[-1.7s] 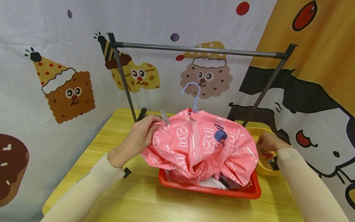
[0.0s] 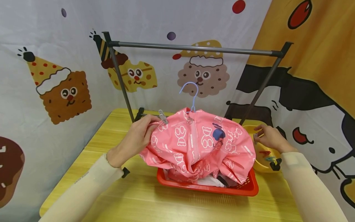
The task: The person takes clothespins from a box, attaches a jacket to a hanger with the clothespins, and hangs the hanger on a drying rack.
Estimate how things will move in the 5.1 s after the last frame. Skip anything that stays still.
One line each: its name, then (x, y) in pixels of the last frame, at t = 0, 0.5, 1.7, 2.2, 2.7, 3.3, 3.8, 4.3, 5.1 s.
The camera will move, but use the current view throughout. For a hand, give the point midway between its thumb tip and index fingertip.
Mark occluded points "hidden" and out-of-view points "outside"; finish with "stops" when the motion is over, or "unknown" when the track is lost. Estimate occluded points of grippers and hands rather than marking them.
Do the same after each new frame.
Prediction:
grey clothespin: (256, 138) (256, 135) (255, 122) (253, 118) (249, 116) (245, 115) (240, 116) (239, 116) (232, 113)
right hand: (257, 135) (256, 135) (257, 121) (256, 118) (253, 116) (249, 116) (245, 118) (242, 117) (237, 115)

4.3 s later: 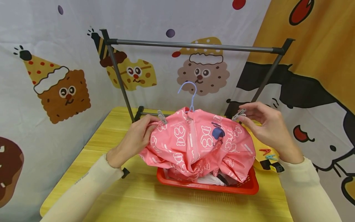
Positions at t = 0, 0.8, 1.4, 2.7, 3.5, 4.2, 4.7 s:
light blue hanger: (192, 106) (192, 106) (194, 106) (198, 101) stops
grey clothespin: (239, 115) (232, 112) (229, 117) (231, 114) (237, 110) (236, 112) (232, 115)
grey clothespin: (162, 117) (162, 117) (162, 116) (162, 108) stops
left hand: (159, 125) (159, 124) (158, 123) (158, 116) (157, 112) stops
right hand: (242, 116) (237, 114) (234, 119) (237, 116) (246, 112) (243, 114) (239, 116)

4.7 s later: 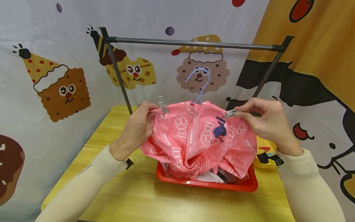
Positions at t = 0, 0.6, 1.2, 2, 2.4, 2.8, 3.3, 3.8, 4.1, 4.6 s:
right hand: (239, 115) (237, 112) (235, 109) (237, 110) (237, 114) (235, 120) (230, 124) (232, 122) stops

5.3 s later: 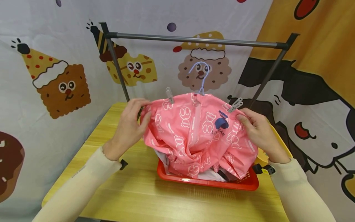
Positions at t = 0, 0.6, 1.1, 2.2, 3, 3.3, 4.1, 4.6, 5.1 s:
pink patterned jacket: (200, 134) (201, 132) (202, 131) (202, 131) (201, 131) (199, 131) (192, 129) (190, 127) (187, 127)
light blue hanger: (202, 90) (206, 87) (209, 87) (210, 86) (211, 86) (208, 85) (204, 83) (202, 82) (199, 82)
grey clothespin: (235, 105) (238, 103) (240, 104) (240, 104) (240, 104) (238, 103) (233, 102) (231, 101) (228, 101)
grey clothespin: (170, 95) (175, 90) (180, 88) (181, 88) (182, 87) (180, 87) (175, 84) (173, 82) (171, 82)
red plastic laundry basket: (208, 174) (208, 174) (208, 174) (208, 174) (205, 174) (202, 174) (189, 170) (178, 167) (170, 165)
left hand: (152, 108) (150, 115) (150, 122) (163, 149) (162, 152) (163, 153) (146, 150) (137, 147) (129, 146)
right hand: (236, 117) (238, 115) (240, 115) (241, 114) (241, 115) (239, 114) (233, 113) (231, 112) (227, 112)

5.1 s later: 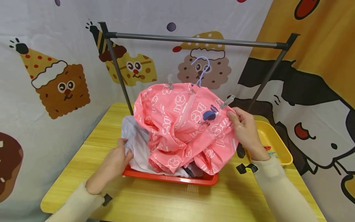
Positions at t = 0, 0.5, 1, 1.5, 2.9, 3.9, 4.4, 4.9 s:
pink patterned jacket: (186, 127) (186, 127) (186, 127) (185, 126) (190, 107) (197, 111) stops
light blue hanger: (199, 82) (199, 82) (199, 82) (198, 80) (207, 56) (214, 64) stops
grey clothespin: (227, 102) (227, 102) (227, 102) (226, 100) (237, 84) (240, 90) stops
grey clothespin: (170, 82) (171, 82) (170, 82) (169, 80) (173, 50) (183, 60) (183, 61) (185, 62)
left hand: (129, 147) (127, 146) (126, 135) (152, 130) (178, 130) (194, 143) (192, 141) (187, 133)
right hand: (227, 113) (227, 112) (226, 112) (226, 111) (234, 94) (238, 98) stops

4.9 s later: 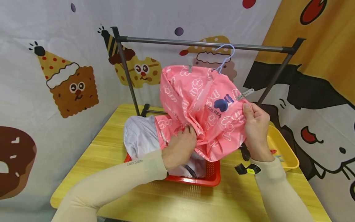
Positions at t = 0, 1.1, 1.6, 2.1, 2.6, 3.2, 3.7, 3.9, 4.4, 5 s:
pink patterned jacket: (203, 112) (216, 103) (231, 102) (242, 102) (243, 105) (241, 114) (241, 113) stops
light blue hanger: (220, 68) (232, 68) (246, 68) (254, 65) (253, 67) (250, 70) (251, 69) (252, 68) (254, 64) (254, 64)
grey clothespin: (245, 94) (258, 96) (270, 98) (281, 94) (281, 94) (278, 94) (278, 94) (280, 94) (282, 90) (283, 91)
grey clothespin: (190, 65) (203, 63) (218, 65) (229, 63) (230, 66) (225, 68) (226, 67) (227, 66) (228, 62) (228, 62)
left hand: (192, 134) (195, 108) (214, 102) (229, 104) (231, 117) (223, 136) (217, 131) (216, 130) (213, 132) (204, 131)
right hand: (244, 102) (256, 105) (268, 106) (279, 101) (279, 101) (276, 102) (277, 102) (278, 101) (280, 98) (281, 99)

